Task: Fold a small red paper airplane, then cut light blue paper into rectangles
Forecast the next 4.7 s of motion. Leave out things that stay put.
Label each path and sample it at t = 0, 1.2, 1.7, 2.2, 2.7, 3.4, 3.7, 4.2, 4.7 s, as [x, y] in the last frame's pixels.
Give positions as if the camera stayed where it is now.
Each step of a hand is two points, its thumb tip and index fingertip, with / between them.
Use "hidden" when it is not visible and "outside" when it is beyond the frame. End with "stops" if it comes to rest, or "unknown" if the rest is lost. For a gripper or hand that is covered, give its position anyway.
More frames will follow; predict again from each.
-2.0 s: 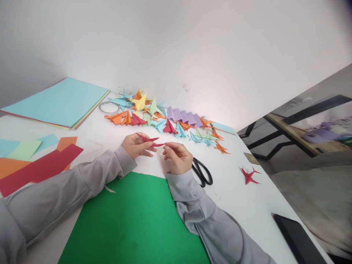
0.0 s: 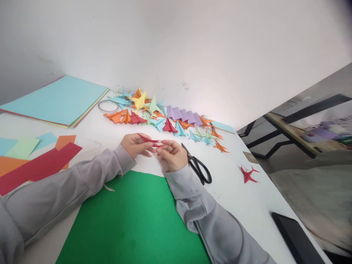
left hand: [157, 143]/[151, 140] [157, 145]/[153, 142] [155, 143]/[152, 140] [156, 144]/[151, 140] [156, 151]/[155, 144] [155, 145]/[151, 141] stops
right hand: [156, 149]/[162, 143] [154, 149]/[156, 148] [162, 142]/[158, 147] [161, 144]/[160, 149] [158, 144]/[160, 149] [155, 149]/[158, 144] stops

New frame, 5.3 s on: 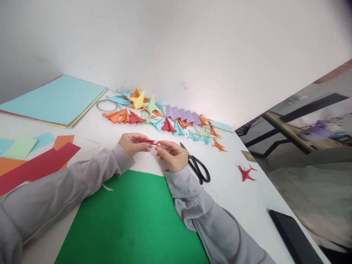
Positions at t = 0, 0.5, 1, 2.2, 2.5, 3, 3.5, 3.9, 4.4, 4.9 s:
small red paper airplane: [151, 142] [151, 144] [150, 141] [155, 144] [155, 145] [153, 149] [145, 153] [153, 146] [154, 145] [158, 143]
left hand: [153, 144]/[149, 140] [154, 147]/[151, 143] [152, 143]/[149, 139] [155, 146]/[152, 145] [157, 151]/[151, 149] [159, 152]/[151, 151] [157, 143]/[146, 152] [160, 152]/[151, 149] [158, 147]/[150, 148] [156, 146]/[148, 143]
right hand: [157, 146]/[159, 142] [160, 141]/[160, 143] [160, 146]/[161, 141] [155, 146]/[156, 149] [153, 147]/[154, 151] [150, 151]/[153, 157] [146, 155]/[149, 159] [151, 148]/[154, 154] [153, 146]/[155, 155] [161, 142]/[164, 150]

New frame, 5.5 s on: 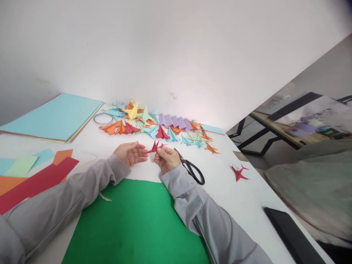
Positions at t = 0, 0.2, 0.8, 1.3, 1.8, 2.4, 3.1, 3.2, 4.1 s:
small red paper airplane: [154, 149] [151, 151] [148, 148] [150, 145] [148, 146] [151, 146] [152, 147] [152, 146] [145, 141]
left hand: [140, 142]/[144, 147] [149, 151]/[148, 151] [152, 157]/[148, 148] [156, 152]/[151, 143] [152, 152]/[151, 147] [154, 151]/[151, 147] [154, 152]/[153, 148] [154, 149]/[152, 146] [148, 144]/[146, 139]
right hand: [157, 148]/[159, 153] [155, 150]/[155, 151] [150, 152]/[151, 150] [150, 150]/[151, 143] [149, 150]/[151, 145] [154, 151]/[152, 147] [157, 152]/[152, 149] [157, 153]/[151, 149] [183, 162]/[182, 157]

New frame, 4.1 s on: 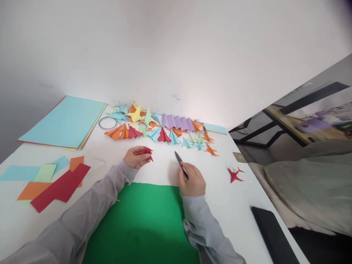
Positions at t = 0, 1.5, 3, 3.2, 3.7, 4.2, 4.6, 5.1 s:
small red paper airplane: [147, 153] [149, 155] [152, 158] stops
black scissors: [183, 169] [166, 200] stops
left hand: [150, 156]/[148, 150] [151, 160]/[150, 153] [156, 163]/[154, 156] stops
right hand: [182, 169]/[181, 163] [164, 190]/[153, 184] [159, 189]/[152, 184] [159, 189]/[152, 184] stops

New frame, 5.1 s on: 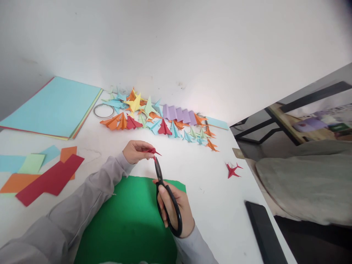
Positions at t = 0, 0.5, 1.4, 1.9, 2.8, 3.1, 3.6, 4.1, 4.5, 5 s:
small red paper airplane: [153, 152] [153, 151] [149, 142] [150, 141] [154, 146] stops
black scissors: [165, 197] [165, 196] [168, 199] [168, 200] [160, 189] stops
left hand: [156, 158]/[155, 150] [156, 157]/[154, 149] [151, 147]/[149, 139] [146, 142]/[150, 137] [154, 148]/[153, 144] [155, 149]/[153, 145] [155, 149]/[154, 145] [155, 149]/[153, 145] stops
right hand: [159, 184]/[151, 182] [159, 184]/[151, 182] [161, 190]/[157, 183] [178, 183]/[150, 180] [160, 175]/[146, 169] [160, 175]/[146, 170] [160, 174]/[146, 170] [160, 174]/[146, 169] [159, 173]/[145, 172] [160, 174]/[146, 175]

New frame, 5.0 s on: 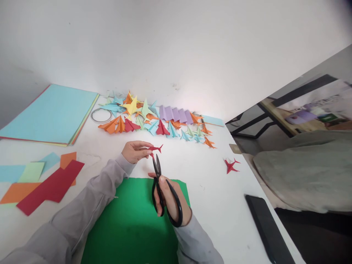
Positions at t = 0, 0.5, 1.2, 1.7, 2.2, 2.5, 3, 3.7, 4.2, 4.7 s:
small red paper airplane: [153, 149] [154, 149] [153, 149] [153, 149] [153, 149] [153, 149] [153, 149] [147, 142] [146, 141] [150, 145]
black scissors: [163, 189] [163, 190] [163, 191] [163, 191] [163, 191] [163, 192] [163, 191] [192, 171] [203, 170] [203, 170]
left hand: [153, 152]/[152, 146] [153, 152]/[152, 147] [153, 152]/[151, 146] [152, 153]/[151, 146] [153, 152]/[151, 146] [152, 152]/[151, 146] [153, 152]/[151, 146] [146, 146]/[146, 138] [149, 144]/[146, 141] [152, 149]/[148, 137]
right hand: [160, 174]/[146, 176] [158, 176]/[147, 179] [158, 177]/[148, 182] [157, 177]/[148, 182] [157, 176]/[149, 183] [156, 176]/[148, 184] [158, 175]/[149, 183] [189, 171]/[193, 167] [179, 159]/[179, 154] [156, 145]/[154, 144]

